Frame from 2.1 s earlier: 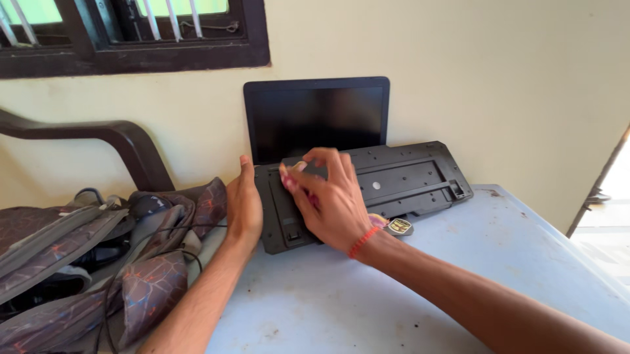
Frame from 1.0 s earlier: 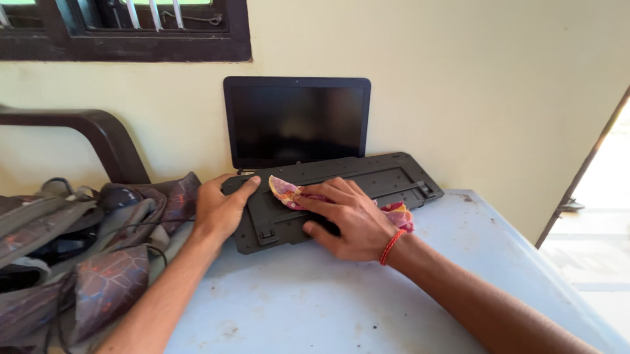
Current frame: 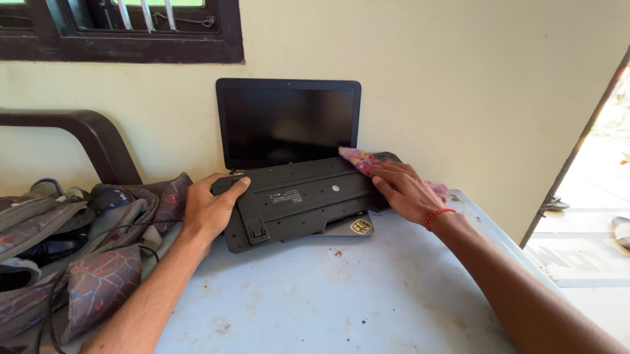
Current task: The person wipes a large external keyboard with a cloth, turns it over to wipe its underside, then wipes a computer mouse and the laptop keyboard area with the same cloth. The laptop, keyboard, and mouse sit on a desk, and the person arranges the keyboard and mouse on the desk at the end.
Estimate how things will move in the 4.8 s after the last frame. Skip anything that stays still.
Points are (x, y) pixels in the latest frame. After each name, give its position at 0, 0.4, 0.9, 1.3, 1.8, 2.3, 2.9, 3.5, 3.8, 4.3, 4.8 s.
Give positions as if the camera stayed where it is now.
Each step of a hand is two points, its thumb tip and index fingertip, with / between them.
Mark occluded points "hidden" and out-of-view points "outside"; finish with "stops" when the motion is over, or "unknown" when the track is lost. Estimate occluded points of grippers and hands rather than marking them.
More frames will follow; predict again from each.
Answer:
pink and yellow patterned cloth: (374, 165) (403, 161) (330, 167) (395, 166) (256, 201) (280, 227) (282, 205) (300, 205) (339, 192) (363, 192) (358, 188)
right hand: (378, 179)/(374, 168) (398, 172)/(399, 162) (361, 196)/(333, 172) (403, 182)/(392, 173) (306, 239)/(268, 214) (296, 231)/(317, 230) (278, 238)/(279, 228) (298, 227)/(300, 216) (346, 203)/(343, 197) (370, 196)/(365, 184) (366, 198)/(353, 183)

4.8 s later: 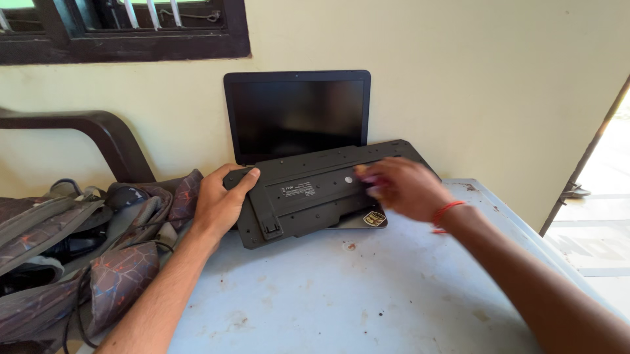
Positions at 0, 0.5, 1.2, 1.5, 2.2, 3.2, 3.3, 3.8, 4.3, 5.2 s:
black external keyboard: (338, 189) (338, 190) (338, 192) (340, 194) (352, 198) (350, 200) (351, 200) (345, 200) (348, 200) (348, 194)
pink and yellow patterned cloth: (368, 180) (422, 177) (272, 219) (265, 221) (273, 244) (286, 212) (285, 209) (336, 206) (347, 172) (311, 178)
left hand: (256, 173)/(255, 179) (257, 172)/(255, 178) (252, 172)/(253, 176) (254, 174)/(254, 176) (260, 179)/(261, 183) (260, 182)/(259, 185) (262, 183)/(260, 188) (261, 185)/(258, 187) (262, 185)/(258, 185) (263, 177)/(261, 178)
right hand: (377, 189)/(363, 174) (418, 180)/(421, 171) (290, 233)/(269, 218) (297, 250)/(254, 228) (292, 260)/(254, 241) (299, 246)/(287, 221) (303, 230)/(295, 215) (325, 266)/(317, 186) (355, 197)/(343, 179) (307, 217)/(306, 181)

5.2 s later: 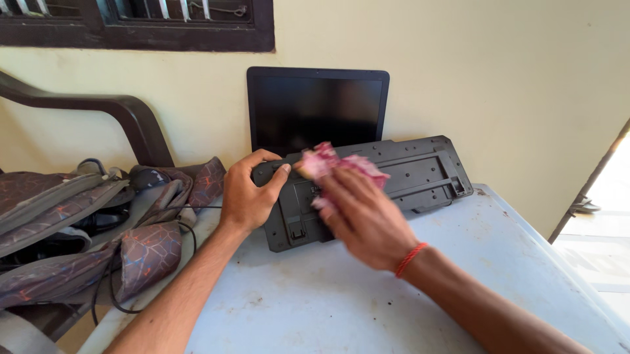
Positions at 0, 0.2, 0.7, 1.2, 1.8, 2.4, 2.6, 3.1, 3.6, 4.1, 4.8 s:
pink and yellow patterned cloth: (333, 170) (329, 164) (374, 169) (374, 170) (401, 158) (389, 143) (388, 148) (381, 158) (421, 158) (342, 170) (323, 202)
left hand: (286, 167)/(283, 168) (287, 166)/(283, 166) (292, 167)/(288, 169) (295, 167)/(291, 167) (294, 166)/(291, 167) (289, 165)/(286, 167) (287, 169)/(282, 171) (283, 178)/(279, 182) (281, 179)/(279, 184) (280, 177)/(277, 189) (279, 176)/(277, 178)
right hand: (327, 207)/(327, 173) (327, 199)/(328, 169) (365, 201)/(350, 162) (366, 201)/(352, 160) (391, 171)/(396, 146) (390, 176)/(384, 146) (384, 180)/(384, 155) (390, 176)/(377, 162) (421, 166)/(420, 164) (354, 201)/(342, 179) (350, 222)/(329, 213)

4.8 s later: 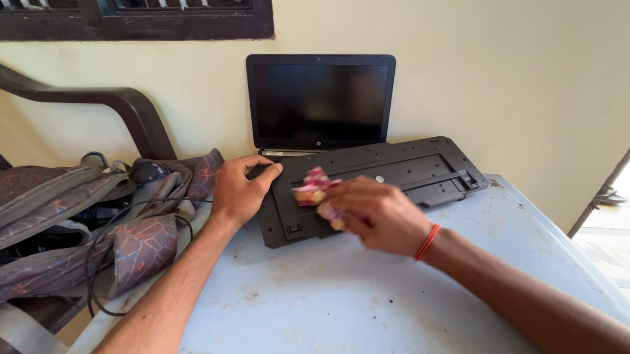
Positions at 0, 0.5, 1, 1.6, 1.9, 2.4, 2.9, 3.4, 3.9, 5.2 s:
black external keyboard: (369, 188) (361, 183) (367, 176) (373, 175) (372, 176) (370, 181) stops
pink and yellow patterned cloth: (321, 194) (340, 186) (322, 198) (364, 184) (389, 179) (416, 172) (426, 171) (441, 159) (434, 153) (297, 171)
left hand: (277, 168)/(275, 170) (273, 170)/(272, 172) (283, 166)/(276, 171) (294, 164)/(289, 173) (292, 165)/(288, 175) (288, 172)/(286, 183) (287, 175)/(283, 186) (287, 172)/(282, 184) (289, 173)/(284, 188) (280, 163)/(270, 192)
right hand: (348, 214)/(327, 205) (353, 200)/(340, 181) (330, 212)/(310, 191) (378, 197)/(355, 182) (405, 188)/(382, 178) (432, 181)/(411, 167) (443, 180)/(430, 166) (453, 162)/(444, 155) (438, 156)/(438, 145) (312, 202)/(292, 178)

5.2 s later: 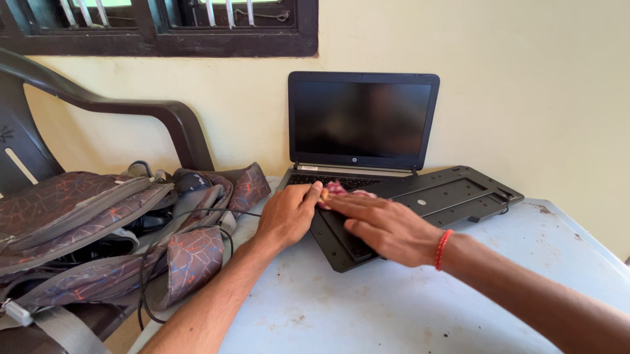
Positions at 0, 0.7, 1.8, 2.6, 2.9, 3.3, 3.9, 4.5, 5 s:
pink and yellow patterned cloth: (338, 192) (329, 224) (386, 201) (431, 194) (427, 208) (423, 197) (417, 191) (463, 182) (484, 183)
left hand: (319, 182)/(307, 210) (313, 176)/(312, 195) (308, 171)/(309, 193) (304, 169)/(306, 189) (304, 171)/(306, 192) (305, 173)/(307, 193) (325, 187)/(317, 192) (334, 214)/(335, 199) (334, 213)/(333, 198)
right hand: (352, 225)/(331, 199) (346, 265)/(320, 247) (406, 224)/(384, 210) (443, 212)/(429, 195) (435, 218)/(425, 204) (433, 209)/(426, 200) (422, 211)/(412, 187) (469, 193)/(457, 184) (494, 192)/(487, 186)

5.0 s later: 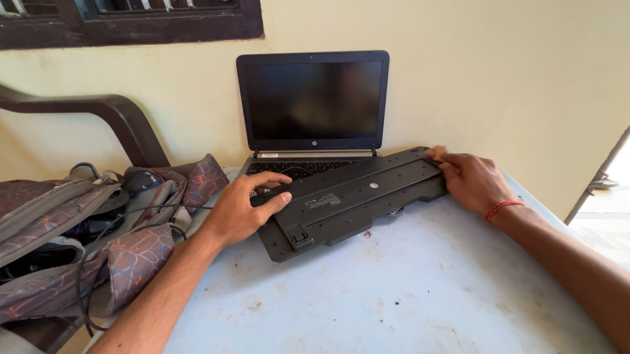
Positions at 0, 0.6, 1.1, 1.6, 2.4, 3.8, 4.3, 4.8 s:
black external keyboard: (364, 196) (362, 190) (364, 195) (390, 265) (394, 271) stops
pink and yellow patterned cloth: (437, 155) (416, 165) (471, 158) (514, 254) (509, 207) (403, 243) (430, 220) (227, 198)
left hand: (288, 200)/(288, 184) (281, 188)/(265, 144) (225, 146)/(275, 140) (312, 252)/(326, 219) (318, 249)/(327, 220) (330, 237)/(295, 252) (282, 184)/(260, 201) (74, 187)/(63, 199)
right hand: (446, 164)/(440, 158) (412, 161)/(411, 154) (438, 188)/(464, 145) (508, 259)/(508, 243) (493, 187)/(494, 179) (399, 255)/(384, 235) (398, 219)/(414, 219) (216, 217)/(219, 202)

